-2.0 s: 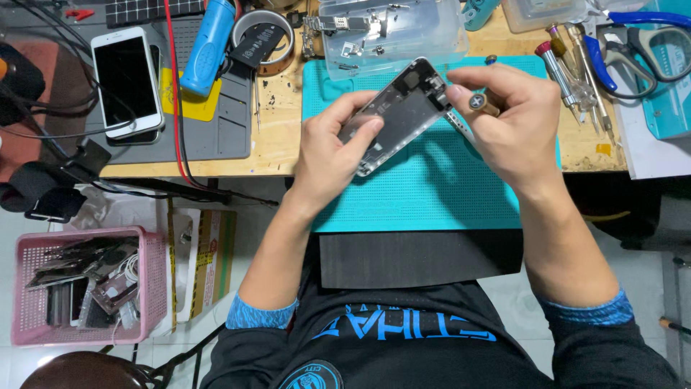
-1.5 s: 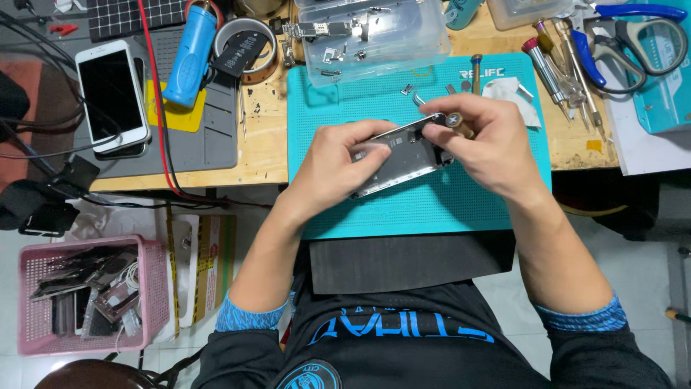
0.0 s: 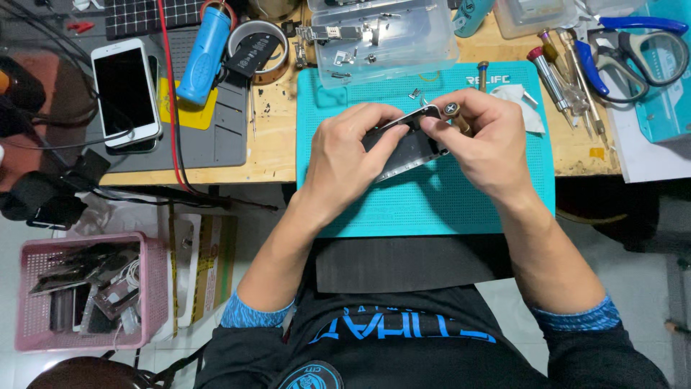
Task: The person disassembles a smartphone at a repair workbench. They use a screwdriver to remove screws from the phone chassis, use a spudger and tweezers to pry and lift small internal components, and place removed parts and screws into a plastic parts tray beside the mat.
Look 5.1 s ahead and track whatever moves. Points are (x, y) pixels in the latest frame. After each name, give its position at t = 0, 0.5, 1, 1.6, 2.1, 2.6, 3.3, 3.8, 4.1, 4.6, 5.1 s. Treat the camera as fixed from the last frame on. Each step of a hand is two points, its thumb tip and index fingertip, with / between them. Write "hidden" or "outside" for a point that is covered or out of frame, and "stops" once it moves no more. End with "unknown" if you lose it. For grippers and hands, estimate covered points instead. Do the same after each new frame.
silver phone chassis: (402, 146) (395, 151) (405, 131) (382, 92) (372, 94) (364, 91) (363, 90) (365, 90) (382, 98) (404, 106) (293, 82)
brass-handled screwdriver: (458, 119) (449, 125) (471, 111) (465, 109) (456, 112) (452, 117) (463, 110) (467, 113) (469, 106) (452, 112) (481, 83)
left hand: (403, 130)/(398, 116) (399, 131)/(394, 125) (398, 134)/(385, 111) (386, 120)/(386, 107) (397, 126)/(405, 117) (398, 127)/(400, 118) (395, 130)/(399, 115) (397, 130)/(398, 116) (404, 140)/(404, 126) (408, 147)/(407, 119) (320, 100)/(329, 92)
right hand: (429, 121)/(431, 114) (419, 128)/(420, 116) (437, 110)/(441, 94) (428, 114)/(428, 105) (423, 114)/(423, 108) (420, 117)/(420, 111) (421, 122)/(422, 105) (428, 117)/(424, 100) (427, 111)/(426, 95) (424, 109)/(429, 107) (461, 84)/(449, 89)

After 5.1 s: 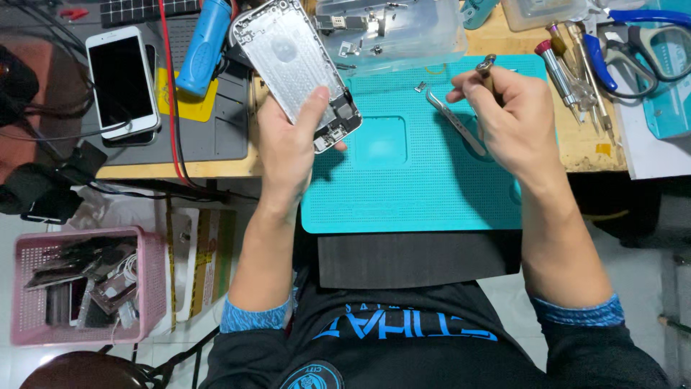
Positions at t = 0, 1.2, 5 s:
silver phone chassis: (296, 73) (318, 103) (369, 114)
brass-handled screwdriver: (487, 77) (409, 10) hidden
left hand: (323, 92)/(332, 85) (302, 109)/(322, 102) (357, 94)/(367, 68)
right hand: (467, 78)/(455, 83) (399, 38)/(406, 17) (439, 11)/(438, 3)

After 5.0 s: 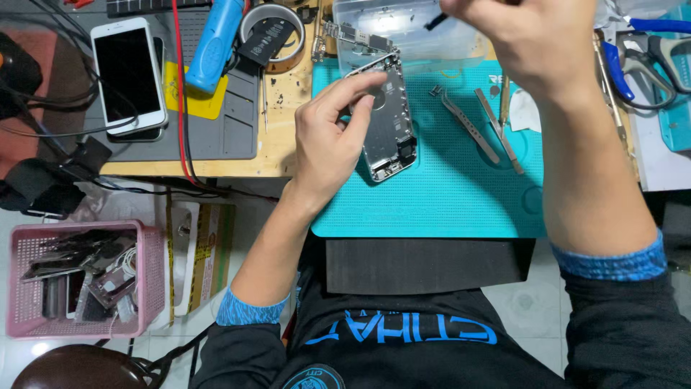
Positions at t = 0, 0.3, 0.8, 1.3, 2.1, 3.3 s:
silver phone chassis: (382, 117) (415, 136) (416, 144) (413, 142) (414, 143) (388, 150)
brass-handled screwdriver: hidden (479, 83) (469, 109) (463, 108) (453, 108) (451, 106)
small black flex cable piece: (436, 21) (428, 93) (422, 109) (408, 111) (414, 101) hidden
left hand: (371, 95)/(382, 69) (428, 125)/(419, 100) (417, 120)/(410, 121) (406, 129)/(399, 64) (411, 109)/(411, 84) (365, 110)/(356, 113)
right hand: (458, 13)/(457, 5) (442, 82)/(443, 77) (439, 118)/(437, 102) (435, 112)/(434, 104) (429, 107)/(433, 99) (427, 111)/(429, 98)

